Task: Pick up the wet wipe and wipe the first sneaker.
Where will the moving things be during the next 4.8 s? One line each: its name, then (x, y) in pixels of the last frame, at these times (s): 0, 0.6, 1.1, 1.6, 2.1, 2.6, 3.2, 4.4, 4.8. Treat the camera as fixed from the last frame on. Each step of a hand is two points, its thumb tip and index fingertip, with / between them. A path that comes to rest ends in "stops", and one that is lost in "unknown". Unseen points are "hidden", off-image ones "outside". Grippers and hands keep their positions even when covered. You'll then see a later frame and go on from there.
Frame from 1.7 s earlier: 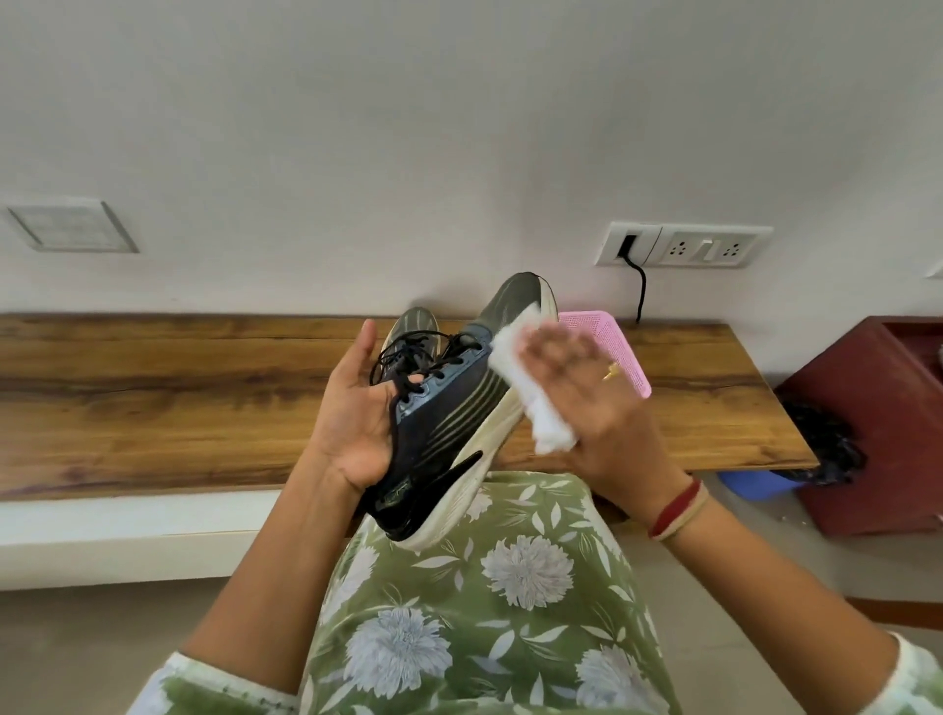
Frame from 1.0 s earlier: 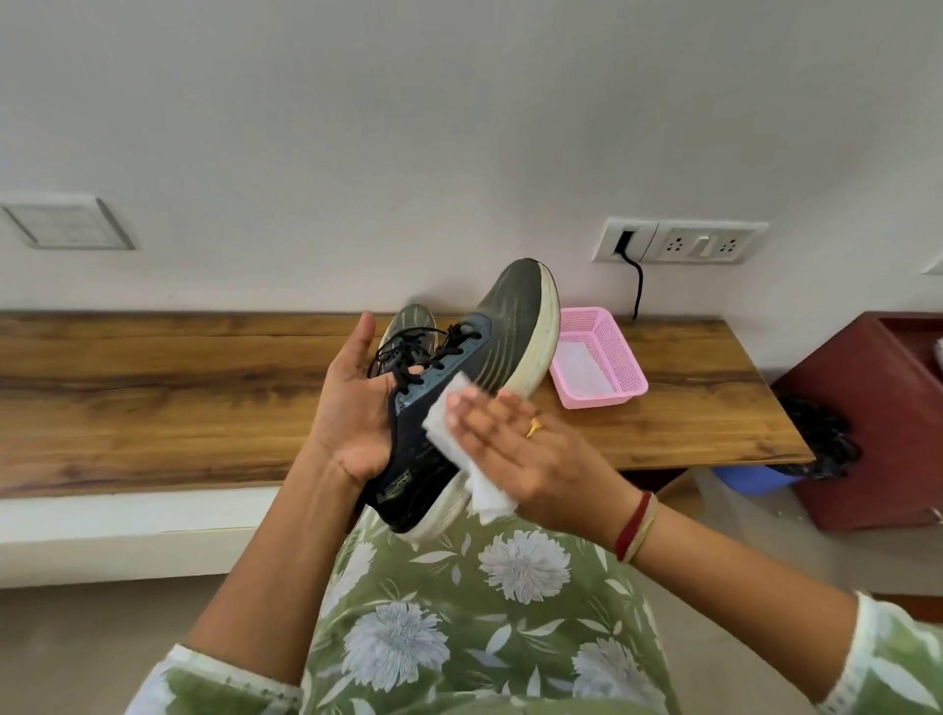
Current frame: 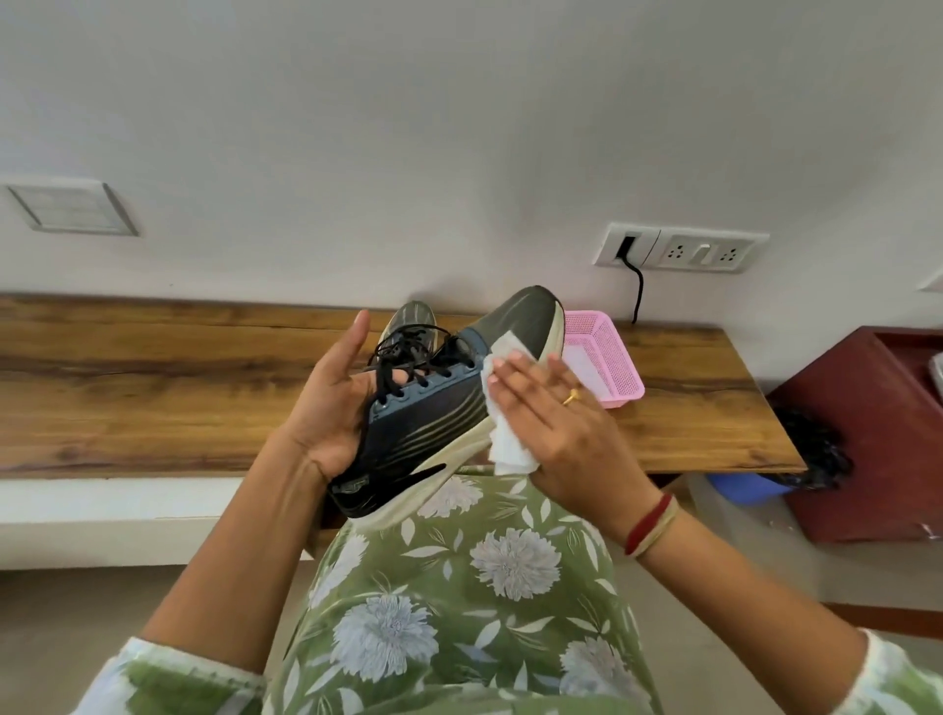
black and grey sneaker: (445, 405) (448, 404) (445, 405) (443, 406) (447, 399) (459, 402) (434, 412) (414, 396) (437, 421)
white wet wipe: (504, 408) (481, 415) (544, 373) (491, 462) (503, 421) (441, 489) (613, 353) (554, 438) (604, 363)
left hand: (377, 313)/(437, 379) (394, 318)/(453, 387) (386, 318)/(445, 383) (380, 327)/(429, 391) (373, 315)/(445, 378) (414, 329)/(454, 397) (447, 411)/(436, 413) (432, 383)/(440, 394) (453, 411)/(444, 418)
right hand: (507, 433)/(495, 376) (502, 442)/(479, 377) (544, 398)/(541, 334) (506, 469)/(480, 425) (511, 441)/(504, 375) (455, 487)/(424, 444) (590, 357)/(589, 347) (549, 439)/(532, 406) (596, 372)/(585, 330)

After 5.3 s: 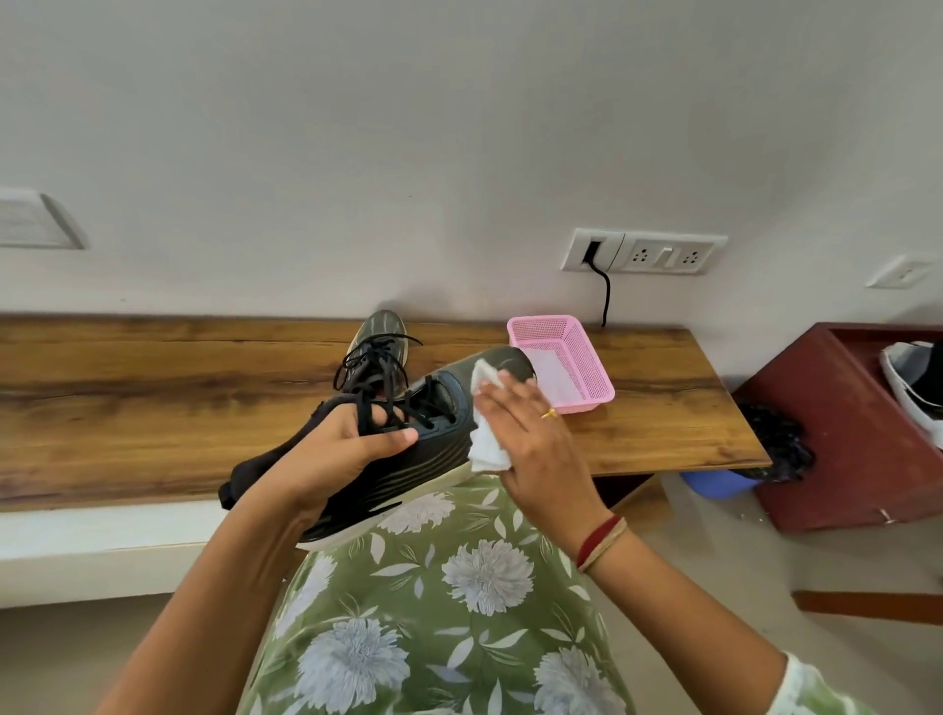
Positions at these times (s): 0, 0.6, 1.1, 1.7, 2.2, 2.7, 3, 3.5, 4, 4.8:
black and grey sneaker: (395, 445) (377, 458) (368, 458) (372, 459) (396, 460) (415, 436) (402, 432) (387, 426) (369, 460) (386, 444)
white wet wipe: (485, 419) (556, 394) (476, 398) (438, 400) (438, 414) (454, 378) (445, 370) (454, 320) (481, 368) (481, 428)
left hand: (417, 437)/(411, 444) (400, 442)/(377, 455) (402, 452)/(387, 460) (408, 463)/(381, 464) (415, 449)/(358, 439) (465, 487)/(444, 414) (452, 490)/(425, 423) (453, 431)/(417, 410) (430, 411)/(388, 421) (438, 396)/(412, 420)
right hand: (497, 446)/(478, 392) (552, 385)/(544, 371) (455, 413)/(461, 398) (411, 421)/(431, 398) (414, 420)/(439, 429) (424, 389)/(447, 403) (412, 384)/(433, 394) (415, 308)/(422, 325) (480, 382)/(467, 366) (485, 433)/(470, 388)

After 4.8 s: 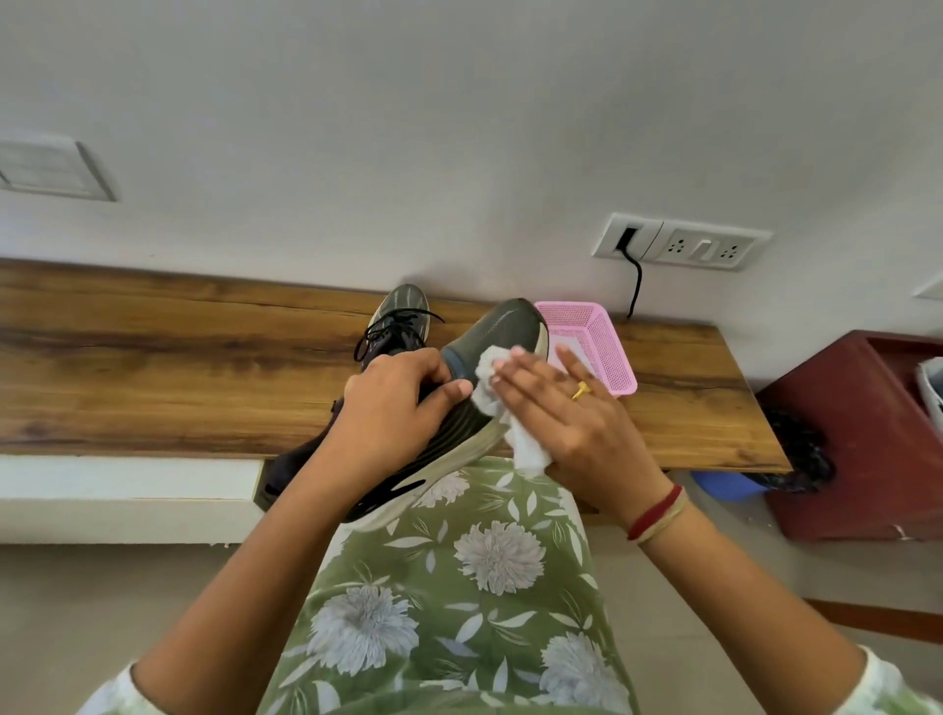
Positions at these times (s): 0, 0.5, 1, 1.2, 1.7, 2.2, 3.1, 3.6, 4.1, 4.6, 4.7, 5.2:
black and grey sneaker: (413, 419) (401, 437) (393, 446) (400, 441) (402, 451) (384, 448) (381, 454) (408, 427) (385, 431) (399, 424) (405, 416) (392, 433)
white wet wipe: (508, 410) (507, 429) (505, 439) (626, 374) (506, 434) (487, 442) (490, 424) (553, 385) (507, 443) (486, 464) (519, 446) (519, 438)
left hand: (468, 374)/(441, 396) (476, 395)/(451, 408) (479, 403)/(456, 412) (460, 405)/(433, 421) (469, 411)/(448, 415) (459, 411)/(439, 422) (460, 412)/(441, 424) (463, 407)/(443, 415) (444, 403)/(424, 413) (451, 395)/(431, 412) (450, 389)/(428, 406) (446, 411)/(428, 423)
right hand: (512, 415)/(501, 368) (510, 426)/(499, 391) (507, 454)/(486, 413) (607, 361)/(608, 344) (523, 452)/(502, 411) (486, 444)/(481, 423) (498, 426)/(492, 402) (542, 390)/(536, 356) (511, 446)/(488, 418) (484, 461)/(479, 434) (512, 449)/(501, 412) (515, 441)/(489, 411)

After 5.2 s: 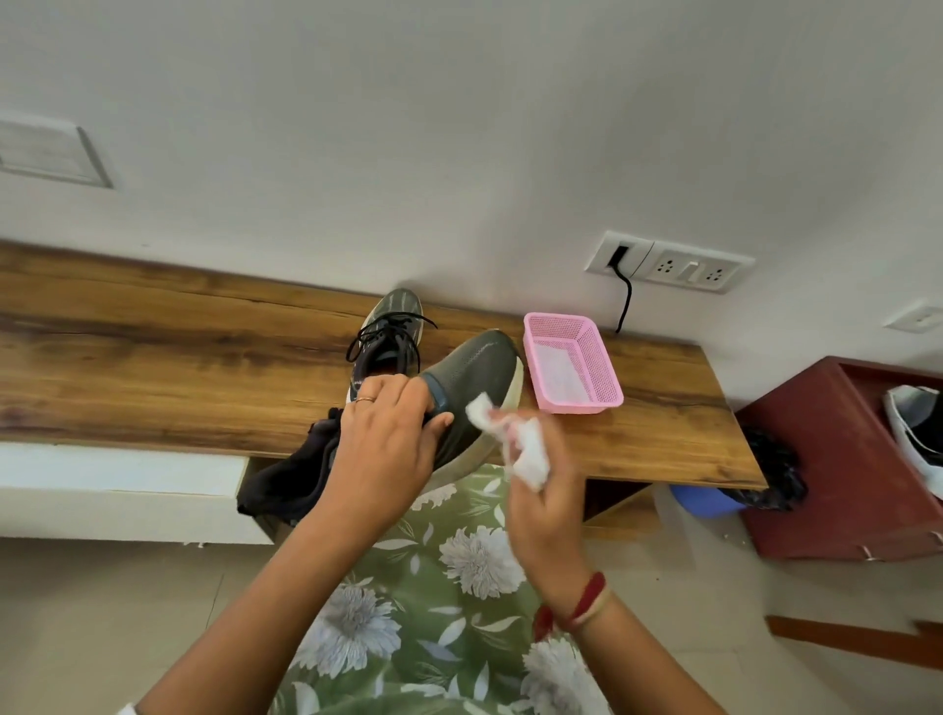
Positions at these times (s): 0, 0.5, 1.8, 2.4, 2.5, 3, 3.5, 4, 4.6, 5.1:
black and grey sneaker: (387, 431) (389, 435) (411, 455) (415, 447) (414, 443) (392, 464) (390, 457) (391, 455) (391, 456) (400, 462)
white wet wipe: (514, 439) (517, 433) (517, 388) (555, 362) (556, 370) (489, 451) (458, 474) (483, 442) (489, 443) (587, 376)
left hand: (442, 411)/(423, 422) (443, 418)/(421, 425) (469, 438)/(457, 459) (459, 425)/(440, 446) (458, 419)/(435, 440) (448, 442)/(431, 453) (440, 428)/(430, 434) (441, 426)/(428, 435) (446, 429)/(433, 437) (448, 433)/(433, 450)
right hand: (509, 442)/(486, 412) (516, 443)/(490, 408) (515, 387)/(502, 376) (565, 357)/(545, 347) (563, 359)/(545, 348) (508, 461)/(492, 423) (477, 474)/(455, 443) (511, 440)/(492, 411) (516, 440)/(495, 412) (587, 363)/(578, 352)

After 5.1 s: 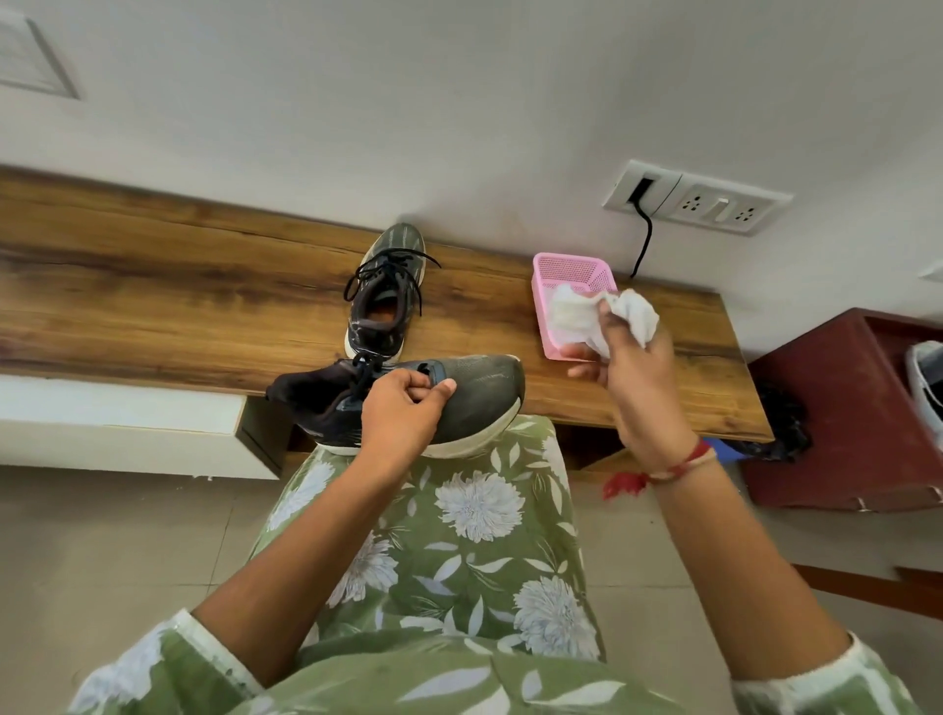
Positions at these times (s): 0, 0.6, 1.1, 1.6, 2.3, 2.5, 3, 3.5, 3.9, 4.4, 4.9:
black and grey sneaker: (398, 405) (412, 423) (419, 428) (423, 426) (423, 428) (419, 423) (419, 422) (418, 425) (422, 428) (425, 429) (429, 425)
white wet wipe: (600, 318) (490, 411) (520, 373) (529, 415) (538, 417) (559, 362) (521, 371) (511, 439) (514, 442) (529, 442) (567, 369)
left hand: (448, 377)/(432, 394) (458, 390)/(442, 404) (460, 405)/(442, 415) (465, 414)/(447, 422) (459, 417)/(439, 425) (456, 407)/(437, 417) (455, 402)/(437, 410) (462, 412)/(444, 421) (466, 416)/(447, 423) (471, 419)/(451, 426) (464, 408)/(446, 415)
right hand: (601, 305)/(592, 292) (483, 407)/(483, 414) (501, 368)/(501, 385) (510, 381)/(510, 408) (512, 398)/(515, 418) (553, 341)/(547, 333) (512, 381)/(505, 362) (530, 448)/(481, 433) (522, 449)/(485, 439) (527, 444)/(512, 447) (554, 366)/(542, 365)

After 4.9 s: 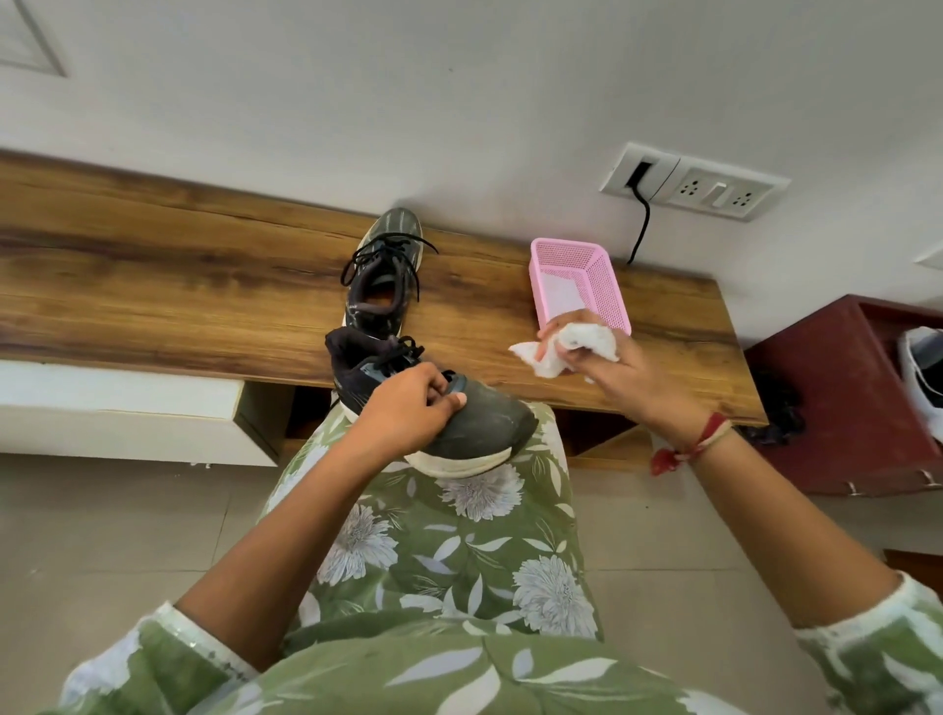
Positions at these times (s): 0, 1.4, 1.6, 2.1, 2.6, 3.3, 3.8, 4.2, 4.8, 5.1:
black and grey sneaker: (427, 405) (413, 363) (413, 365) (382, 391) (384, 399) (391, 405) stops
white wet wipe: (566, 348) (621, 322) (557, 328) (511, 365) (528, 363) (486, 406) (488, 419) (519, 398) (484, 413) (493, 409)
left hand: (462, 389)/(444, 396) (475, 391)/(425, 351) (477, 387)/(422, 361) (474, 401)/(432, 314) (477, 394)/(445, 359) (463, 395)/(447, 359) (472, 405)/(456, 363) (485, 410)/(459, 362) (470, 404)/(455, 364) (478, 404)/(457, 364)
right hand: (553, 344)/(540, 345) (608, 307)/(592, 293) (559, 352)/(535, 308) (520, 388)/(511, 336) (523, 367)/(531, 328) (500, 398)/(495, 373) (502, 413)/(498, 383) (522, 399)/(521, 365) (498, 408)/(492, 379) (506, 405)/(499, 374)

